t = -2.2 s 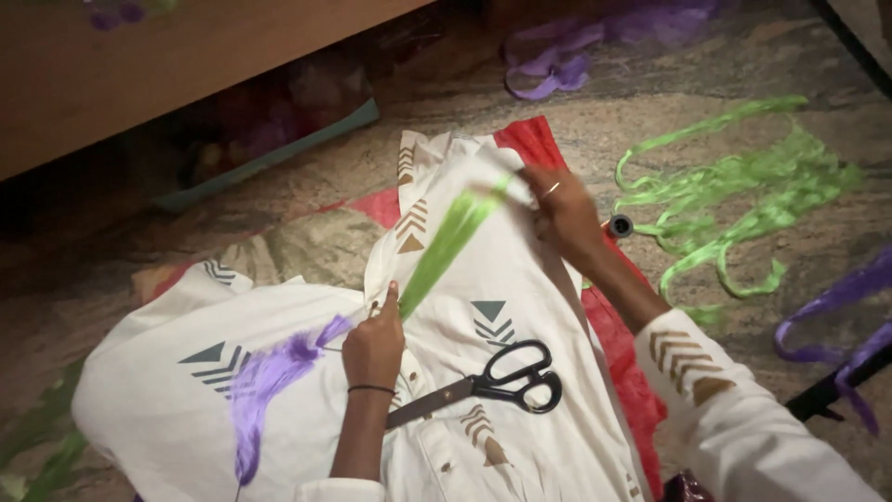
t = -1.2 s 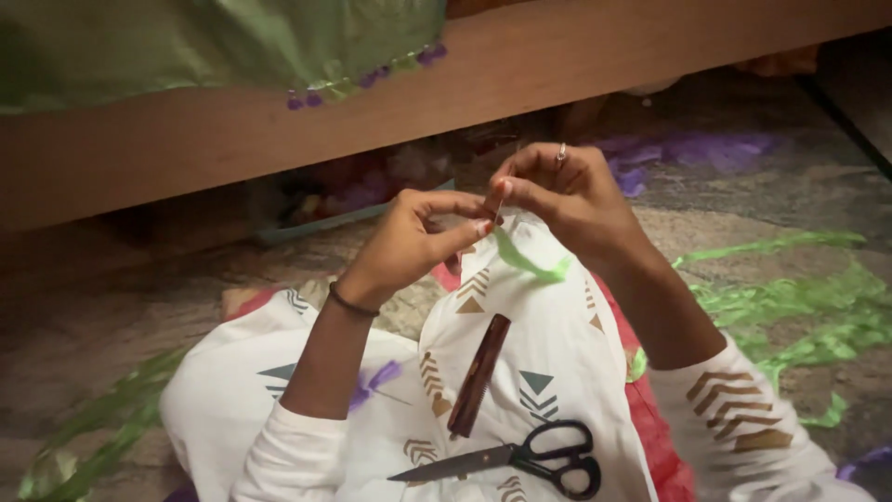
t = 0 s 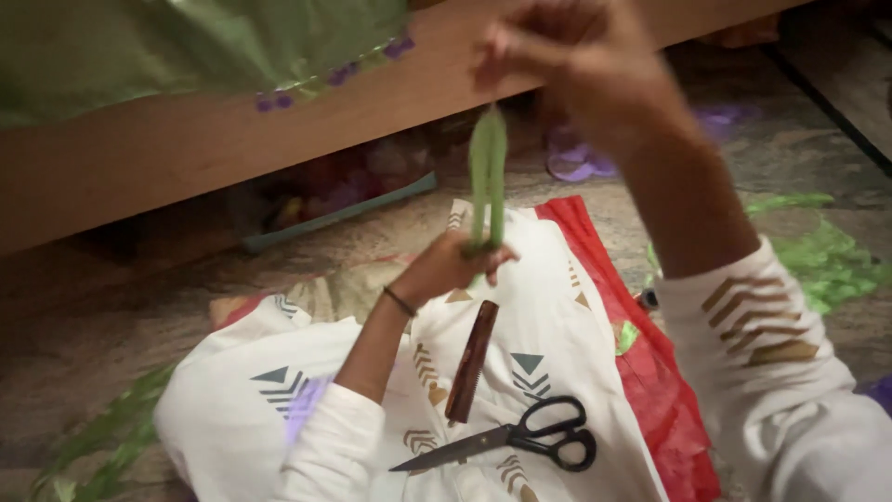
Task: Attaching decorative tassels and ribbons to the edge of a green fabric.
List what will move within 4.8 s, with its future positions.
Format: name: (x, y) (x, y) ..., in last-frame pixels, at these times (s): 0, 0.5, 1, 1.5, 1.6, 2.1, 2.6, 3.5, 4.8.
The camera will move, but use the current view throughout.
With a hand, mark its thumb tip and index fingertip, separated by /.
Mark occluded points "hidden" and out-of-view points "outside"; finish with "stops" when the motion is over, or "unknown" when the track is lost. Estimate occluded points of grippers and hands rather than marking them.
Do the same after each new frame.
bundle of light green silk thread: (488, 174) (558, 141) (515, 215) (521, 204) (527, 208) (546, 172) (547, 220) (516, 261) (503, 264)
brown comb: (471, 361) (471, 361) (471, 361) (471, 361) (471, 361) (471, 361) (487, 356) (538, 262) (568, 214)
sewing needle for green thread: (495, 84) (564, 65) (528, 90) (530, 89) (531, 91) (558, 74) hidden hidden (452, 314)
left hand: (505, 259)/(512, 261) (454, 192)/(457, 176) (511, 147)/(516, 137) (511, 148)/(517, 147) (508, 150)/(517, 150) (556, 66)/(572, 58) (521, 237)/(534, 241) (483, 316)/(495, 313) (453, 326)/(464, 329)
right hand: (492, 53)/(484, 55) (562, 29)/(567, 30) (524, 66)/(521, 68) (520, 75)/(518, 76) (521, 81)/(517, 83) (499, 279)/(495, 276) (438, 406)/(463, 398) (537, 274)/(516, 248) (574, 239)/(581, 232)

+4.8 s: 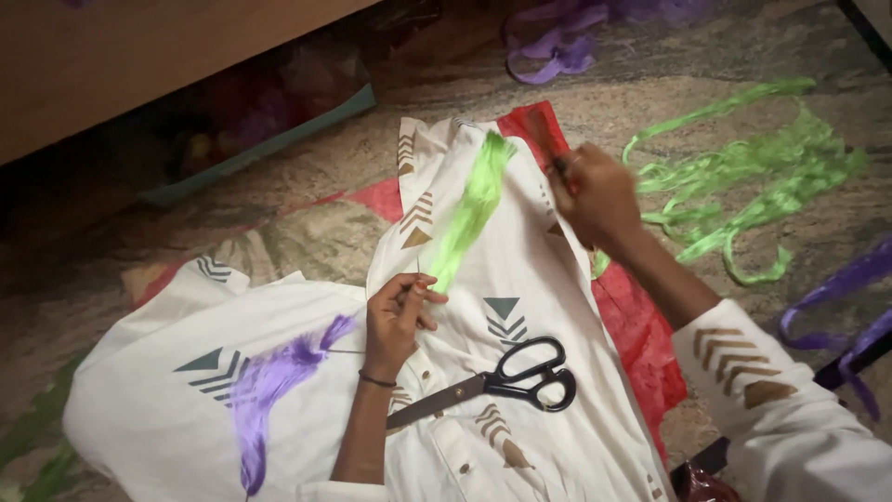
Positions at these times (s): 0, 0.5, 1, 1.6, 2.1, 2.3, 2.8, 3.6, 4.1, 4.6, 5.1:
bundle of light green silk thread: (472, 209) (476, 217) (471, 223) (461, 223) (460, 219) (462, 225) (463, 223) (459, 224) stops
brown comb: (548, 148) (528, 187) (511, 161) (481, 229) (525, 153) (541, 155) (529, 174) (514, 175) (500, 230) (517, 184) (498, 192)
sewing needle for green thread: (420, 271) (422, 269) (424, 268) (408, 283) (399, 286) (392, 291) hidden hidden hidden hidden hidden
left hand: (421, 285)/(434, 285) (428, 284)/(436, 277) (427, 276)/(428, 261) (407, 286)/(405, 270) (402, 286)/(398, 274) stops
right hand: (551, 175)/(559, 166) (522, 204)/(516, 188) (516, 183)/(528, 182) (491, 196)/(509, 193) (531, 175)/(534, 172) (533, 181)/(534, 171) (528, 185)/(528, 178) (508, 200)/(513, 189) (519, 224)/(540, 225) (519, 204)/(524, 191) (509, 206)/(496, 189)

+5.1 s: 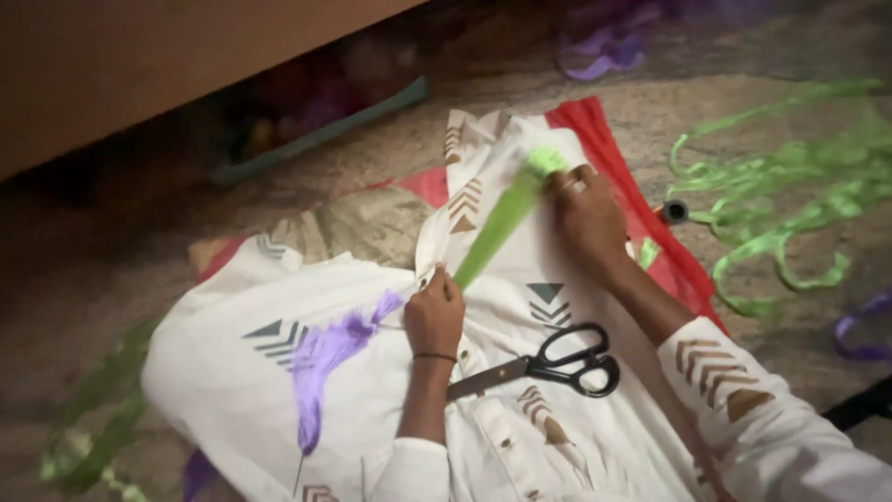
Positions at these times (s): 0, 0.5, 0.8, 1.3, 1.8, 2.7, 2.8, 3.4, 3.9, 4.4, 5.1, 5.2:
bundle of light green silk thread: (505, 219) (504, 219) (505, 218) (506, 216) (504, 217) (502, 219) (504, 220) (508, 217) (533, 212) (472, 227) (279, 166) (275, 168)
brown comb: (560, 181) (558, 219) (571, 199) (572, 187) (600, 135) (551, 205) (573, 163) (601, 161) (370, 453) stops
sewing needle for green thread: hidden hidden hidden hidden hidden hidden hidden (437, 283) (426, 243) (329, 168) (246, 109) (241, 105)
left hand: (448, 276)/(443, 266) (447, 277)/(444, 267) (447, 276)/(443, 268) (445, 276)/(441, 266) (446, 276)/(441, 264) (445, 279)/(441, 267) (445, 281)/(440, 271) (442, 279)/(436, 268) (425, 251)/(429, 240) (127, 37)/(148, 27) (172, 76)/(169, 83) (172, 74)/(160, 77)
right hand: (562, 199)/(551, 182) (554, 231)/(539, 213) (569, 213)/(555, 195) (562, 187)/(558, 176) (592, 161)/(601, 154) (545, 232)/(529, 215) (567, 182)/(567, 168) (599, 186)/(590, 173) (434, 246)/(428, 231) (341, 184)/(334, 177) (260, 116)/(250, 110) (252, 114)/(242, 108)

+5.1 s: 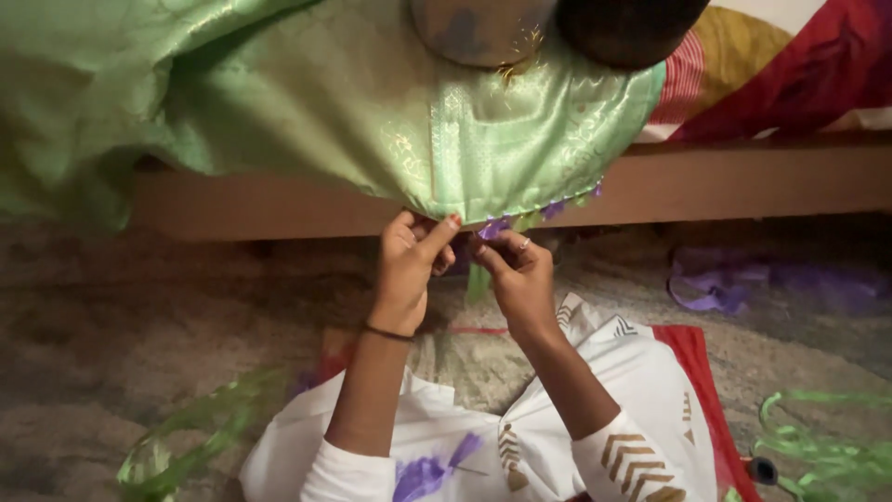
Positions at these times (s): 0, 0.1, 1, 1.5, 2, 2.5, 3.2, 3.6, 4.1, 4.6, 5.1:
bundle of light green silk thread: (478, 282) (478, 283) (458, 310) (474, 296) (463, 291) (466, 295) (454, 299) (457, 318) (467, 264) (478, 273) (462, 229)
shiny green fabric with tasselled edge: (376, 100) (377, 104) (385, 107) (385, 108) (390, 107) (391, 106) (363, 106) (365, 106) (377, 109) (372, 109) (354, 111)
sewing needle for green thread: (472, 240) (474, 239) (468, 236) (465, 234) (464, 235) (454, 215) (445, 231) (451, 233) (466, 211) (484, 187) (495, 69)
left hand: (453, 217)/(444, 218) (457, 219)/(445, 215) (455, 218)/(442, 213) (454, 220)/(435, 213) (451, 219)/(433, 212) (446, 219)/(437, 206) (433, 207)/(454, 202) (446, 195)/(460, 208) (482, 251)/(485, 226) (463, 230)/(477, 224) (436, 235)/(464, 226)
right hand: (479, 247)/(474, 241) (479, 246)/(474, 240) (465, 248)/(456, 239) (471, 250)/(467, 245) (467, 252)/(462, 247) (461, 244)/(454, 233) (444, 250)/(439, 227) (464, 245)/(454, 242) (492, 226)/(491, 219) (489, 174)/(482, 175) (515, 41)/(503, 55)

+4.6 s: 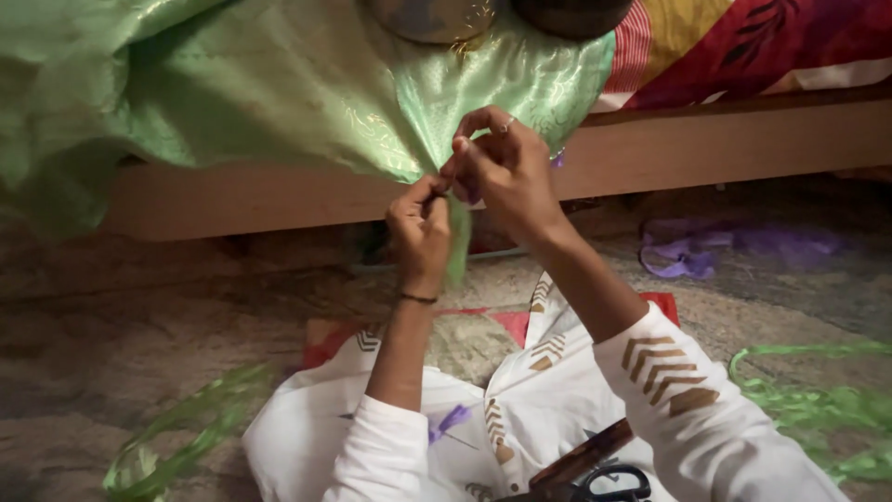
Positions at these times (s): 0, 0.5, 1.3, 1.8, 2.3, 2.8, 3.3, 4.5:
bundle of light green silk thread: (457, 237) (439, 196) (435, 117) (445, 282) (427, 284) (441, 244) (444, 235) (435, 245)
brown comb: (583, 457) (583, 457) (583, 457) (583, 457) (583, 457) (583, 457) (564, 355) (513, 223)
shiny green fabric with tasselled edge: (341, 84) (324, 88) (317, 89) (326, 88) (324, 83) (336, 85) (349, 87) (335, 87)
sewing needle for green thread: (457, 151) (460, 32) hidden hidden hidden hidden hidden hidden
left hand: (440, 197)/(453, 190) (414, 205)/(441, 194) (424, 213)/(430, 195) (424, 209)/(404, 206) (421, 222)/(412, 221) (432, 200)/(443, 207) (431, 198)/(445, 203) (424, 199)/(431, 203)
right hand: (461, 138)/(455, 140) (477, 3)/(466, 18) unknown

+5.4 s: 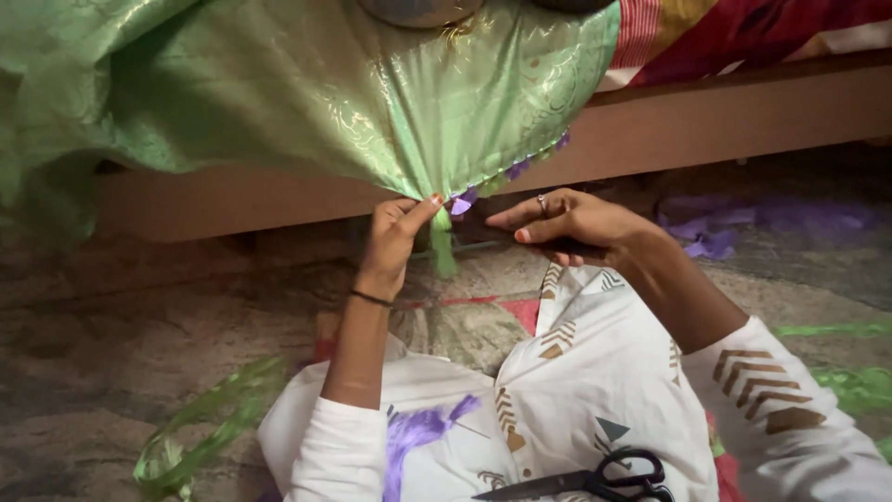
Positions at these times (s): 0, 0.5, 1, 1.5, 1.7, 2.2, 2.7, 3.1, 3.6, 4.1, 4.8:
bundle of light green silk thread: (443, 243) (429, 318) (401, 287) (411, 336) (410, 336) (401, 302) (424, 311) (420, 311) (417, 301) (419, 307) (414, 311)
brown comb: (551, 243) (544, 408) stops
needle with thin gold thread: hidden hidden hidden hidden hidden (435, 215) (447, 61) (481, 168) hidden hidden hidden
left hand: (435, 199)/(446, 208) (446, 237)/(459, 237) (411, 221)/(411, 194) (438, 224)/(433, 221) (430, 228)/(424, 223) (430, 217)/(439, 226) (431, 213)/(432, 211) (433, 210)/(432, 208) (436, 202)/(434, 198) (434, 206)/(433, 202) (424, 207)/(425, 203)
right hand: (522, 237)/(494, 226) (513, 309)/(512, 311) (443, 230)/(433, 231) (446, 222)/(437, 209) (428, 208)/(419, 213) (434, 227)/(420, 227) (458, 78)/(455, 75) (499, 201)/(498, 202) unknown

